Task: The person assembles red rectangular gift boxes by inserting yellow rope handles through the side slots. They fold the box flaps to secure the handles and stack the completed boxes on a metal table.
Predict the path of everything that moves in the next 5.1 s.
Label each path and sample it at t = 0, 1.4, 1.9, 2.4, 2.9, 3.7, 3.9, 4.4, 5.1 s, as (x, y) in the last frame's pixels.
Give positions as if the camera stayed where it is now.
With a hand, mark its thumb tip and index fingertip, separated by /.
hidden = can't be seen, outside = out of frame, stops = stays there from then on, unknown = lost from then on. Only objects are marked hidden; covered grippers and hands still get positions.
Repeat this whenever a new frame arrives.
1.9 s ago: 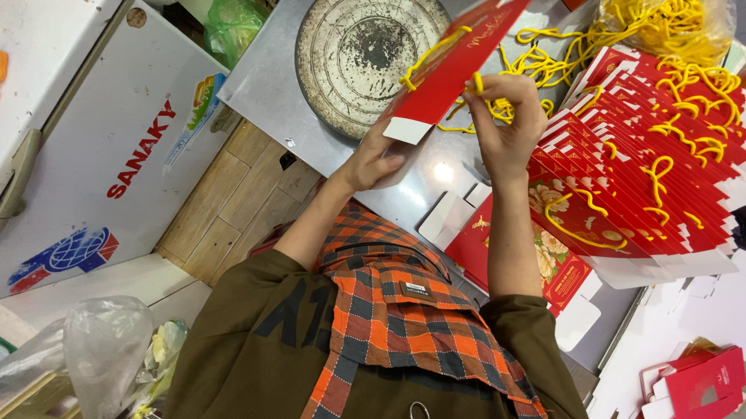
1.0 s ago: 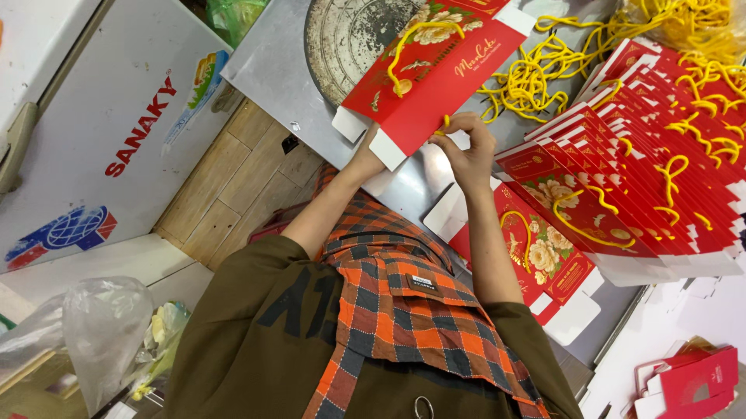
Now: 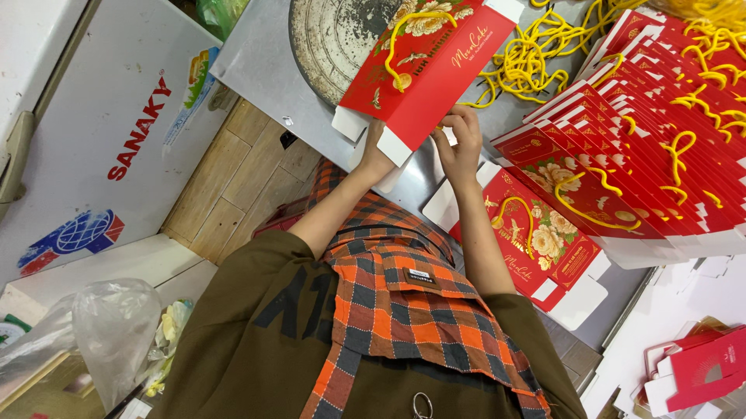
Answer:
red floral gift box: (429, 63) (438, 56) (354, 53) (377, 68) (381, 67) (361, 81) (362, 83) (358, 107) (367, 108)
yellow rope handle: hidden (456, 133) (427, 58) (333, 36) (340, 42) (389, 80) (382, 59) (378, 60) (403, 82)
left hand: (419, 133)/(415, 124) (391, 133)/(406, 113) (311, 110)/(356, 59) (287, 58)/(270, 61) (327, 14)/(312, 26) (389, 70)/(393, 76) (384, 60)/(382, 82) (395, 58)/(374, 71) (412, 78)/(418, 59)
right hand: (429, 128)/(439, 125) (477, 116)/(473, 124) (497, 117)/(495, 120) (474, 84)/(476, 73) (426, 81)/(452, 74) (430, 61)/(430, 78) (428, 73)/(432, 88) (426, 89)/(418, 91) (424, 95)/(421, 89)

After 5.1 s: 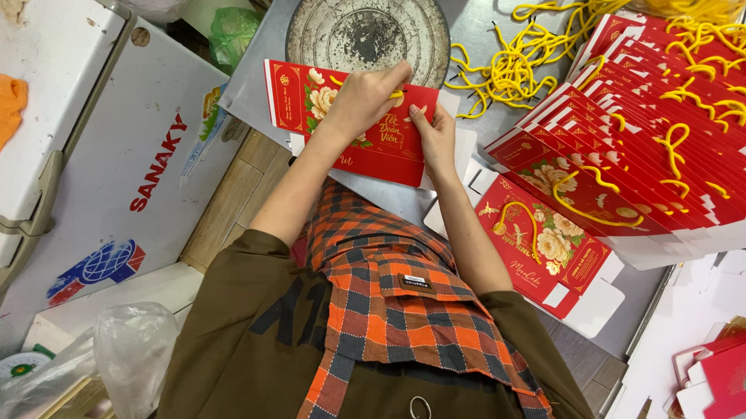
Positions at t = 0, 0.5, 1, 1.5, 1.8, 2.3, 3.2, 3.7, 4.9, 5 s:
red floral gift box: (359, 122) (343, 130) (337, 146) (343, 141) (346, 140) (349, 148) (362, 146) (414, 161) hidden hidden
red floral gift box: (539, 242) (539, 242) (539, 242) (539, 242) (539, 242) (539, 242) (539, 242) (539, 242) (547, 242) (577, 216)
yellow rope handle: (390, 95) (366, 135) (372, 158) (364, 149) (373, 149) (381, 156) (391, 137) (427, 157) hidden hidden
fanned stack of red boxes with handles: (635, 137) (635, 137) (635, 137) (635, 137) (635, 137) (635, 137) (635, 137) (635, 137) (658, 185) (655, 185)
left hand: (398, 91)/(402, 73) (405, 102)/(400, 91) (408, 122)/(409, 117) (401, 123)/(407, 107) (403, 111)/(400, 105) (415, 114)/(408, 110) (416, 139)/(408, 114) (424, 151)/(432, 137) (517, 226)/(589, 199) (528, 203)/(597, 193)
right hand: (414, 107)/(411, 102) (455, 108)/(423, 109) (420, 135)/(410, 132) (423, 126)/(417, 125) (428, 126)/(417, 125) (423, 137)/(415, 133) (423, 143)/(415, 137) (521, 181)/(510, 165) (537, 261)/(547, 238) (568, 241)/(581, 225)

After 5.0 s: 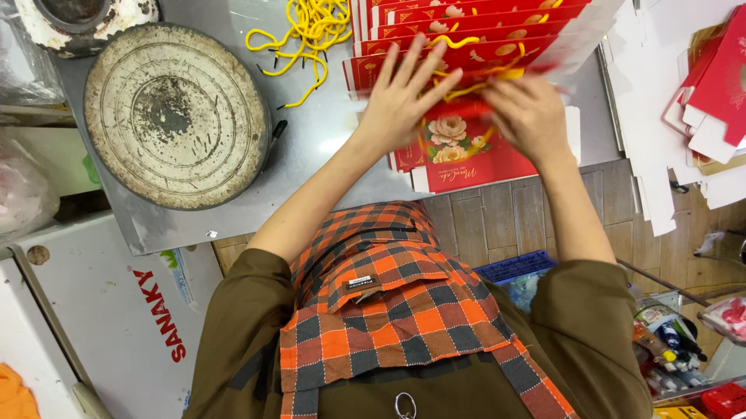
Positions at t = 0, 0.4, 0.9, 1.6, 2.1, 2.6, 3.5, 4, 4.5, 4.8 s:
red floral gift box: (466, 145) (466, 145) (462, 148) (469, 164) (477, 160) (464, 104) (458, 120) (531, 137) (640, 123) (617, 84)
red floral gift box: (484, 84) (456, 70) (439, 64) (450, 77) (453, 91) (439, 42) hidden hidden hidden hidden
fanned stack of red boxes with handles: (478, 37) (463, 41) (454, 39) (466, 39) (462, 49) (452, 9) outside outside (486, 35) (453, 34)
small pile of flat red boxes: (476, 165) (476, 165) (476, 165) (467, 176) (474, 172) (463, 122) (463, 162) stops
left hand: (422, 121)/(462, 67) (404, 65)/(445, 30) (407, 44)/(447, 15) (403, 69)/(440, 37) (402, 72)/(422, 38) (386, 39)/outside (394, 45)/outside (418, 92)/(459, 58) (423, 139)/(450, 128) (399, 148)/(420, 136)
right hand: (487, 120)/(484, 98) (459, 180)/(457, 136) (449, 160)/(455, 105) (461, 161)/(459, 129) (468, 153)/(472, 126) (448, 97)/(439, 70) (444, 107)/(444, 81) (561, 136)/(579, 121) (679, 121)/(711, 102) (731, 81)/outside

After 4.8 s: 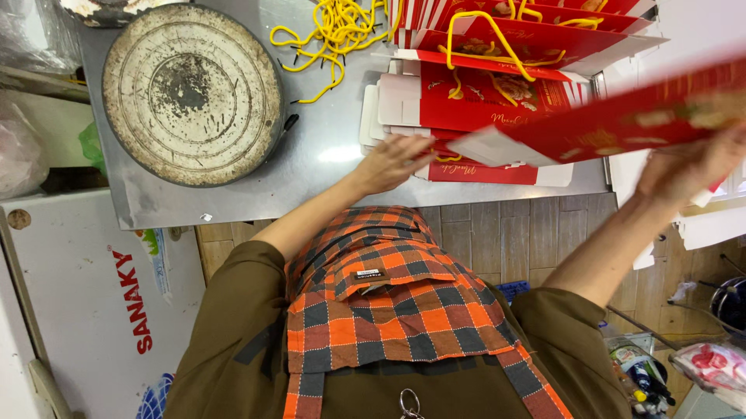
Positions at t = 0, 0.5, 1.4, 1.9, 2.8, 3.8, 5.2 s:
red floral gift box: (618, 122) (357, 88) (329, 134) (310, 120) (272, 115) (232, 94) (259, 58)
yellow rope handle: hidden hidden hidden hidden hidden (312, 51) (263, 128)
left hand: (409, 159)/(431, 150) (330, 94)/(300, 36) (247, 136)/(224, 119) (231, 156)/(226, 133) (182, 221)/(262, 141) (259, 140)/(255, 126) (270, 121)/(269, 103)
right hand: (719, 131)/(741, 98) (409, 54)/(427, 21) (324, 125)/(320, 102) (306, 99)/(320, 75) (241, 131)/(177, 111) (314, 67)/(316, 62) (258, 109)/(243, 99)

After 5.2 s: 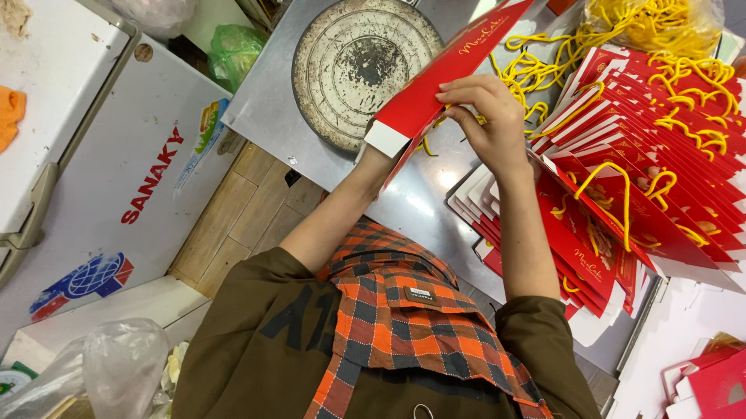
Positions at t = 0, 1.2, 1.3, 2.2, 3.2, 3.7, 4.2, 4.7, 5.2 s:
red floral gift box: (449, 72) (414, 113) (399, 125) (385, 140) (381, 148) (380, 145) (384, 148) (365, 157) (370, 163)
yellow rope handle: (438, 126) (424, 121) (409, 140) (394, 144) (382, 161) (412, 117) (416, 118) (351, 126) (419, 140)
left hand: (418, 121)/(422, 107) (363, 94)/(399, 86) (333, 81)/(370, 73) (410, 188)/(419, 181) (426, 225)/(438, 224) (424, 119)/(419, 109) (423, 110)/(417, 109) (428, 129)/(437, 122) (436, 145)/(435, 135)
right hand: (444, 110)/(447, 96) (446, 116)/(448, 104) (451, 140)/(446, 122) (443, 135)/(448, 123) (442, 124)/(437, 123) (438, 127)/(435, 124) (434, 131)/(429, 127) (467, 130)/(442, 126) (439, 147)/(432, 143)

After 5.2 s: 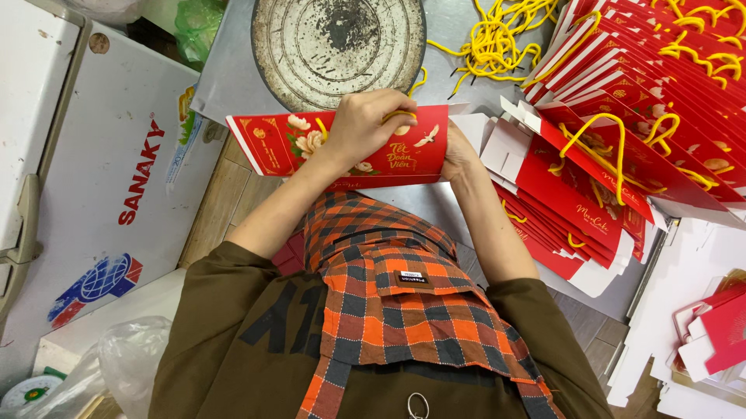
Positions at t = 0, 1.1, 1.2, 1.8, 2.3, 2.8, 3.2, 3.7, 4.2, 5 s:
red floral gift box: (347, 145) (356, 133) (353, 136) (356, 119) (430, 35) (404, 41) (315, 33) (334, 35) (372, 35) (380, 37)
yellow rope handle: (394, 115) (318, 124) (319, 127) (379, 130) hidden hidden hidden hidden hidden hidden
yellow rope handle: (417, 84) (417, 84) (417, 84) (417, 84) (417, 84) (417, 84) (417, 84) (407, 79) (370, 55) (365, 85)
left hand: (413, 119)/(411, 107) (405, 105)/(393, 104) (402, 99)/(391, 98) (376, 120)/(387, 107) (308, 71)/(267, 15) (329, 92)/(331, 87) (285, 62)/(287, 46) (309, 86)/(317, 70) (346, 92)/(361, 72) (371, 95)/(372, 78)
right hand: (421, 119)/(414, 114) (429, 120)/(421, 117) (435, 117)/(418, 116) (457, 111)/(437, 106) (500, 104)/(496, 95) (508, 46)/(524, 29) (446, 94)/(450, 84) (423, 83)/(422, 79) (391, 74)/(400, 68) (397, 89)/(401, 85)

